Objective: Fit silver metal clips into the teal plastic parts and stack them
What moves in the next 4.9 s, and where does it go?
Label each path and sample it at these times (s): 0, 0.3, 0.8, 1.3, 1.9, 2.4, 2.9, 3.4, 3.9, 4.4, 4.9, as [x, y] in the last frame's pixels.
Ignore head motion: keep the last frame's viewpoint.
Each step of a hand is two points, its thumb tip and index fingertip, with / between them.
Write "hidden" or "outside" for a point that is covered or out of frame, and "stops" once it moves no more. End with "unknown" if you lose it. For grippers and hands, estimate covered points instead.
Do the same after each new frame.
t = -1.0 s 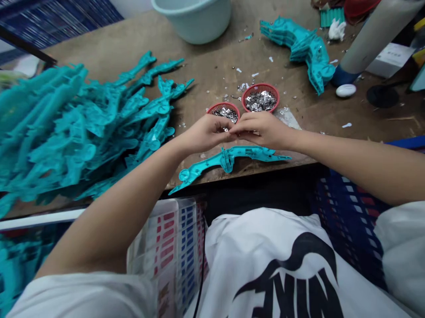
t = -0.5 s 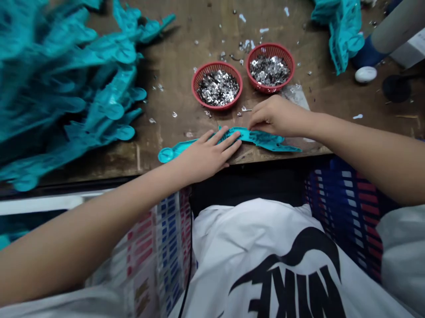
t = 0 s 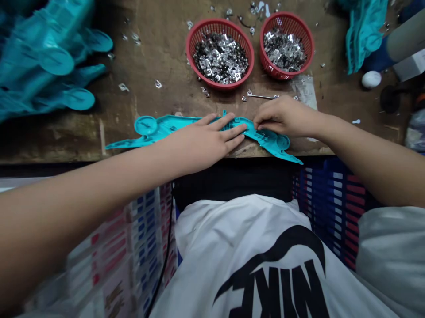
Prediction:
thin metal pick tool: [264, 96] [264, 96] [264, 96] [262, 97] [257, 117] [254, 129] [262, 104] [259, 106] [254, 111] [258, 107] [261, 102]
left hand: [221, 147]/[245, 143] [223, 146]/[244, 141] [223, 146]/[243, 141] [223, 147]/[242, 141] [218, 148]/[230, 129] [229, 148]/[245, 123] [230, 146]/[248, 120] [227, 148]/[248, 126] [228, 146]/[245, 122] [228, 147]/[242, 123] [237, 125]/[238, 124]
right hand: [255, 127]/[247, 131] [254, 127]/[248, 131] [254, 125]/[248, 130] [258, 116]/[246, 114] [266, 129]/[260, 130] [257, 134]/[259, 138] [263, 124]/[264, 121] [253, 123]/[249, 119] [255, 126]/[248, 122] [258, 120]/[252, 110] [249, 138]/[245, 126]

